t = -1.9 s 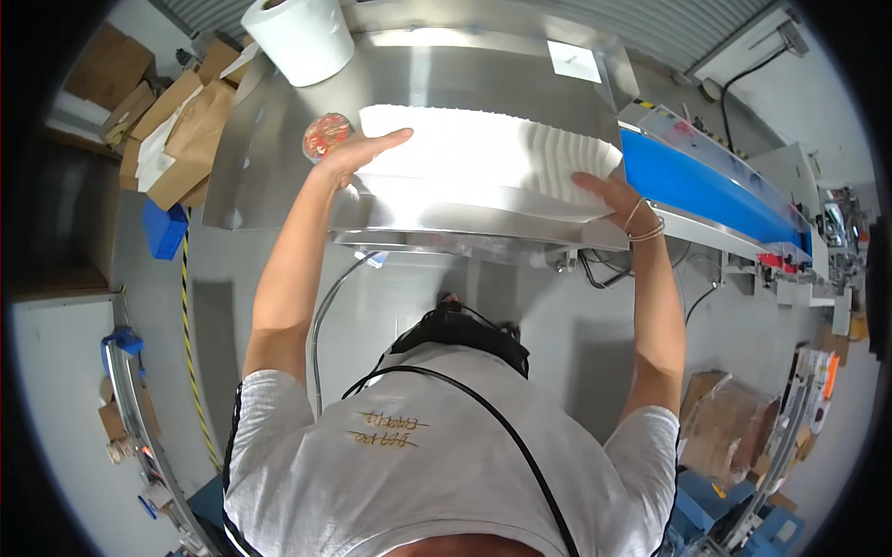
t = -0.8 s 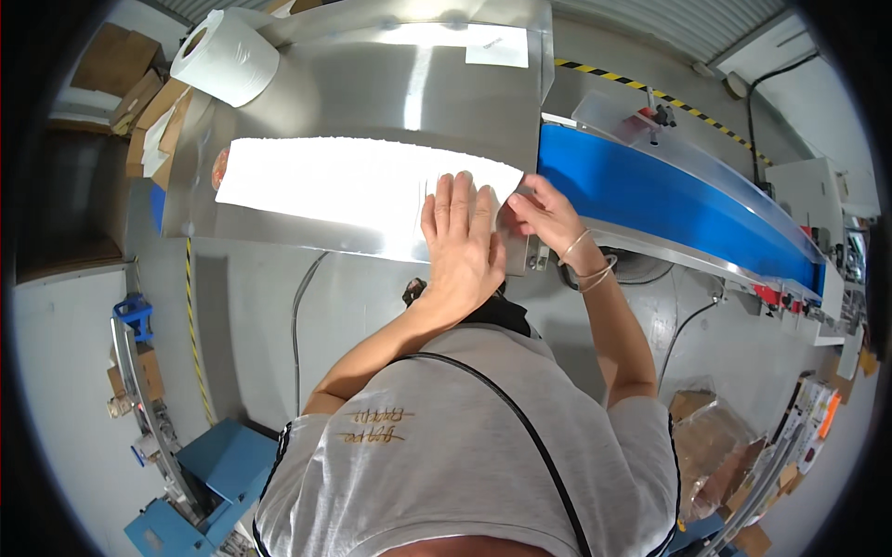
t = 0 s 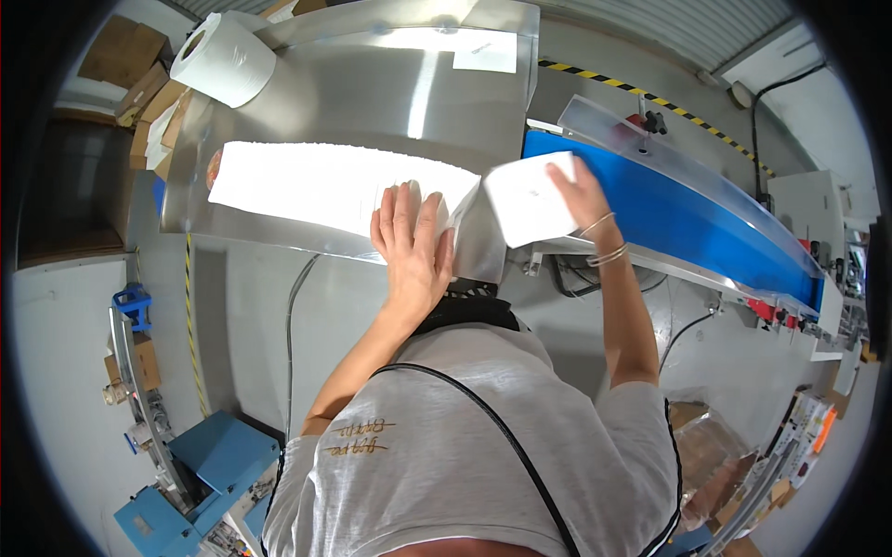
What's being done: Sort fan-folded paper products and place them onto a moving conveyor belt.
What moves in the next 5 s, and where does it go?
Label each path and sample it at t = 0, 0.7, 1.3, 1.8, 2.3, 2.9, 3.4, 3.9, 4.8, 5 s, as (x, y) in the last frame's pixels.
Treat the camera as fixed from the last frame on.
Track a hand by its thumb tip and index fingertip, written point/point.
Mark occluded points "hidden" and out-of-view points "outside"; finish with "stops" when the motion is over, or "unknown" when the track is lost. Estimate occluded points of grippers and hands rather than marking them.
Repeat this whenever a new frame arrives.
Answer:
white napkin bundle: (531, 199) (762, 285) (762, 285) (762, 285) (762, 285) hidden hidden hidden hidden hidden
white napkin bundle: hidden (475, 216) (771, 280) (771, 280) (771, 280) (771, 280) (771, 280) hidden hidden hidden
white napkin bundle: hidden hidden (439, 215) (628, 207) (758, 269) (758, 269) (758, 269) (758, 269) hidden hidden
white napkin bundle: hidden hidden hidden (414, 191) (566, 181) (800, 293) stops
white napkin bundle: hidden hidden hidden hidden hidden (368, 202) (751, 275) stops
white napkin bundle: hidden hidden hidden hidden hidden hidden (366, 189) (537, 177) (709, 237) (709, 237)
white napkin bundle: hidden hidden hidden hidden hidden hidden hidden hidden (538, 169) (684, 244)
left hand: (447, 234)/(440, 198) (450, 234)/(440, 199) (438, 230)/(439, 203) (424, 224)/(433, 201) (412, 219)/(410, 190) (411, 219)/(401, 188) (400, 219)/(406, 196) (386, 213)/(384, 188) (373, 210)/(372, 186) (378, 210)/(382, 190)
right hand: (549, 171)/(554, 172) (515, 197)/(517, 180) (478, 208)/(476, 173) (585, 186)/(609, 159) (583, 171)/(597, 171) (472, 194)/(471, 163) (552, 181)/(572, 147) (564, 180)/(583, 168) (591, 163)/(605, 165) (552, 174)/(573, 145)

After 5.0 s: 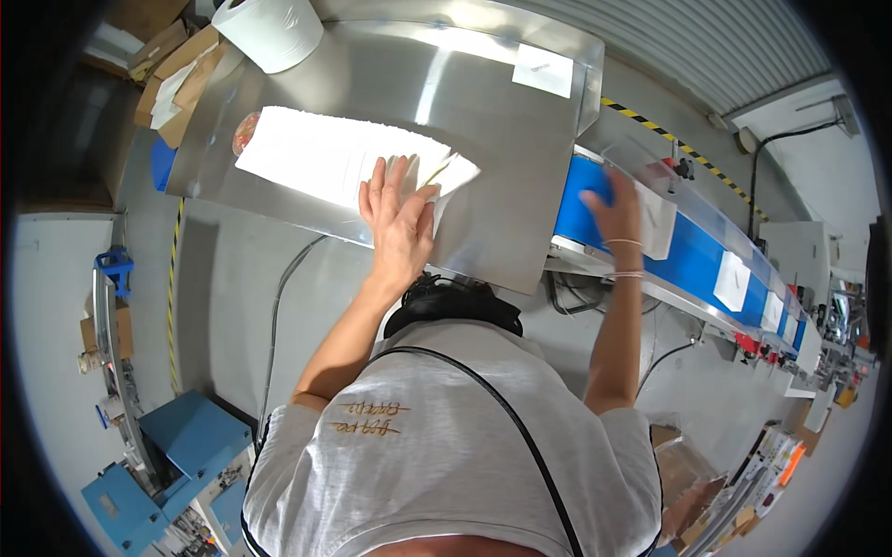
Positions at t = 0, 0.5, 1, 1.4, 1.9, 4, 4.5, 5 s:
white napkin bundle: (454, 175) (543, 193) (668, 231) (668, 231) (668, 231) hidden hidden hidden
white napkin bundle: hidden hidden (448, 185) (565, 188) (671, 233) hidden hidden hidden
white napkin bundle: hidden hidden hidden hidden (439, 177) (779, 314) hidden hidden
white napkin bundle: hidden hidden hidden hidden hidden (532, 175) (651, 222) (651, 222)
white napkin bundle: hidden hidden hidden hidden hidden hidden (400, 158) (587, 190)
left hand: (425, 208)/(434, 188) (405, 199)/(404, 172) (414, 205)/(424, 184) (397, 195)/(397, 169) (404, 196)/(412, 177) (371, 176)/(362, 153) (374, 182)/(379, 168) (352, 175)/(351, 151)
right hand: (586, 198)/(608, 174) (556, 183)/(560, 180) (474, 200)/(474, 156) (578, 181)/(589, 183) (457, 188)/(454, 150) (565, 185)/(567, 169) (453, 170)/(461, 130) (594, 190)/(603, 186)

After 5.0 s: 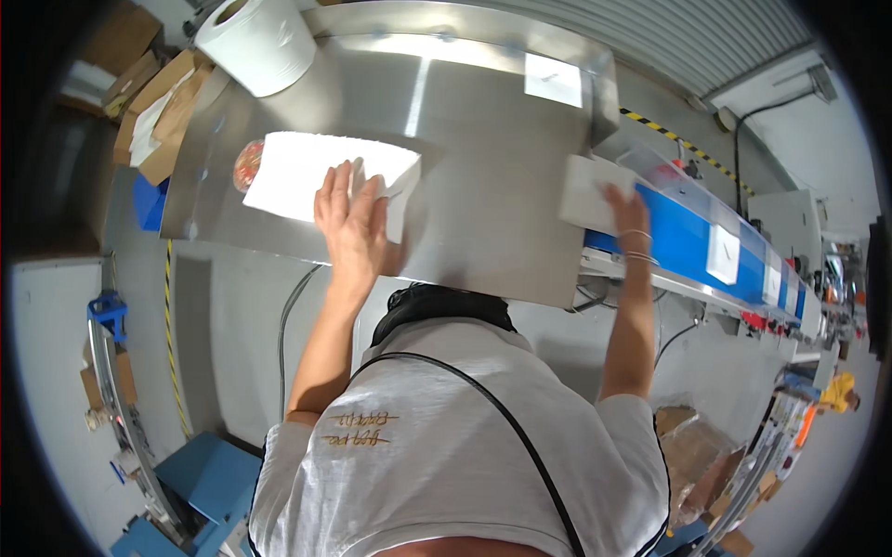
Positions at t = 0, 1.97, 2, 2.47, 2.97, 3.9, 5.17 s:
white napkin bundle: hidden (617, 205) (623, 207) (693, 226) (693, 226) (693, 226) hidden
white napkin bundle: hidden hidden hidden (391, 181) (624, 207) (733, 258) hidden
white napkin bundle: hidden hidden hidden hidden hidden (609, 199) (746, 263)
left hand: (378, 205)/(375, 180) (351, 203)/(353, 179) (353, 203)/(356, 180) (366, 203)/(362, 172) (338, 196)/(340, 174) (329, 195)/(328, 171) (317, 197)/(320, 175)
right hand: (604, 194)/(611, 188) (631, 202)/(652, 199) (635, 202)/(662, 199) (406, 184)/(404, 155) (630, 195)/(651, 194) (625, 214)/(631, 189) (616, 192)/(641, 181)

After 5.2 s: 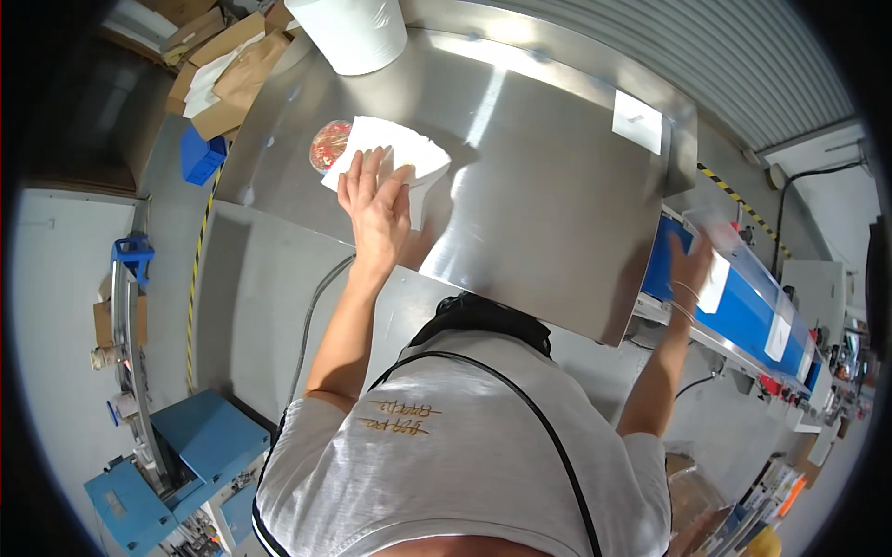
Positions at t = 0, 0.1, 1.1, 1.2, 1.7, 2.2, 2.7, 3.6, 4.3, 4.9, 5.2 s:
long row of white folded napkins: (386, 156) (386, 156) (386, 156) (386, 156) (386, 156) (387, 160) (368, 147) (638, 262) (638, 259) hidden hidden
white napkin bundle: hidden (431, 176) (687, 255) (771, 316) (771, 316) (771, 316) (771, 316) hidden hidden hidden hidden
white napkin bundle: hidden hidden hidden hidden (433, 180) (675, 246) (721, 281) (721, 281) hidden hidden hidden
white napkin bundle: hidden hidden hidden hidden hidden hidden (406, 163) (765, 317) (765, 317) (765, 317) hidden
white napkin bundle: hidden hidden hidden hidden hidden hidden hidden (703, 273) (812, 371) stops
white napkin bundle: hidden hidden hidden hidden hidden hidden hidden hidden (690, 304) (729, 293) (791, 361)
white napkin bundle: hidden hidden hidden hidden hidden hidden hidden hidden hidden (710, 303) (747, 334)
left hand: (397, 193)/(405, 172) (398, 197)/(408, 179) (382, 185)/(390, 161) (382, 185)/(392, 165) (387, 180)/(374, 150) (369, 175)/(376, 154) (381, 185)/(384, 161) (576, 255)/(596, 227) (586, 277)/(604, 263) (583, 268)/(599, 251) (624, 280)/(643, 270)
right hand: (675, 242)/(700, 236) (561, 211)/(578, 178) (689, 242)/(721, 243) (641, 215)/(664, 200) (441, 181)/(449, 157) (678, 254)/(702, 252) (415, 178)/(415, 145) (705, 268)/(712, 266) (611, 275)/(621, 242) (731, 281)/(736, 281) (709, 296)/(743, 275)

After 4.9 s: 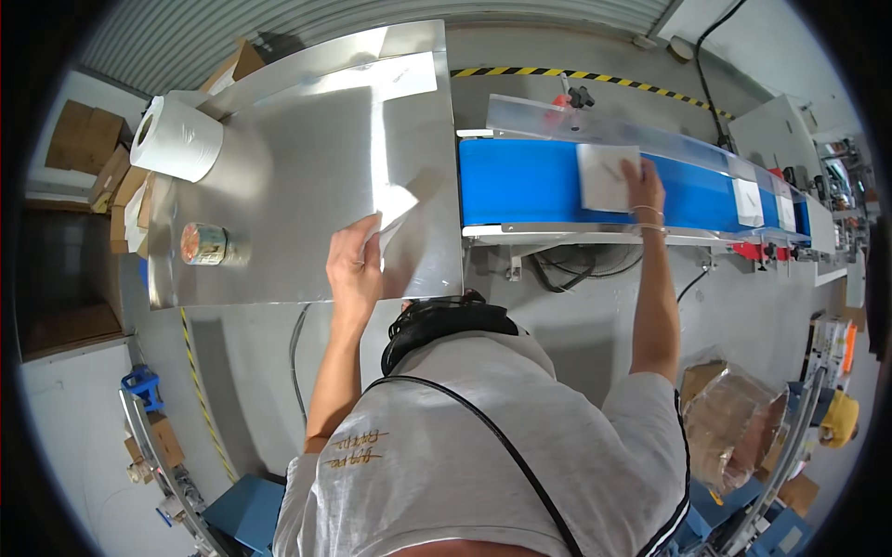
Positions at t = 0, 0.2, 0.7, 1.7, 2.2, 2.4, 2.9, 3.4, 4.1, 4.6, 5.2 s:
white napkin bundle: (609, 177) (741, 215) (741, 215) (741, 215) (741, 215) hidden hidden hidden hidden hidden hidden
white napkin bundle: (394, 209) (463, 211) (555, 206) (760, 251) (760, 251) (760, 251) hidden hidden hidden hidden hidden
left hand: (373, 239)/(375, 217) (416, 230)/(426, 210) (457, 221)/(455, 187) (436, 233)/(442, 226) (453, 246)/(459, 224) (470, 328)/(473, 295) (526, 511)/(551, 501) (511, 536)/(541, 537) outside outside outside
right hand: (623, 164)/(635, 162) (588, 193)/(622, 149) (554, 176)/(553, 174) (468, 382)/(463, 383) (428, 425)/(431, 424) (424, 440)/(425, 437) (405, 480)/(404, 477) (418, 519)/(413, 513) outside outside outside

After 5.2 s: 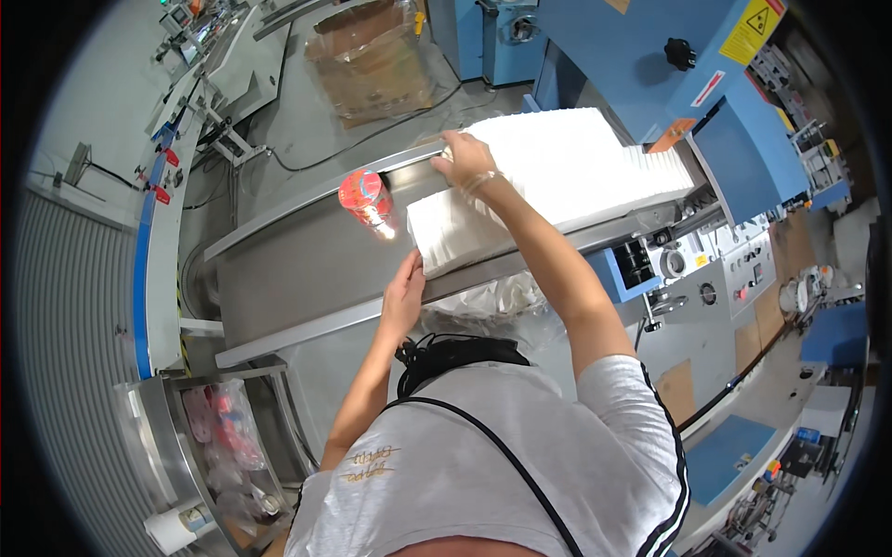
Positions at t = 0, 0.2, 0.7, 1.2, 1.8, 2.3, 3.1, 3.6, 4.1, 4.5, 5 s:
long row of white folded napkins: (523, 209) (512, 212) (518, 215) (520, 213) (516, 212) (517, 212) (515, 208) (360, 265) (357, 251) (353, 252) (367, 247)
red can: (365, 196) (365, 196) (365, 196) (365, 196) (365, 196) (365, 196) (365, 196) (365, 196) (365, 196) (355, 193) (551, 179)
left hand: (421, 271)/(415, 250) (434, 281)/(413, 251) (438, 271)/(414, 238) (437, 267)/(401, 227) (436, 268)/(401, 228) (438, 268)/(403, 227) (447, 229)/(423, 211) (289, 302)/(291, 288) (292, 292)/(286, 277) (293, 293)/(278, 273) (290, 293)/(276, 273)
right hand: (439, 160)/(445, 139) (479, 205)/(481, 187) (621, 214)/(639, 203) (627, 213)/(641, 193) (622, 216)/(632, 196) (623, 208)/(629, 195) (592, 197)/(607, 192) (430, 261)/(461, 220) (435, 227)/(456, 193) (349, 212)/(361, 175) (538, 175)/(578, 151)

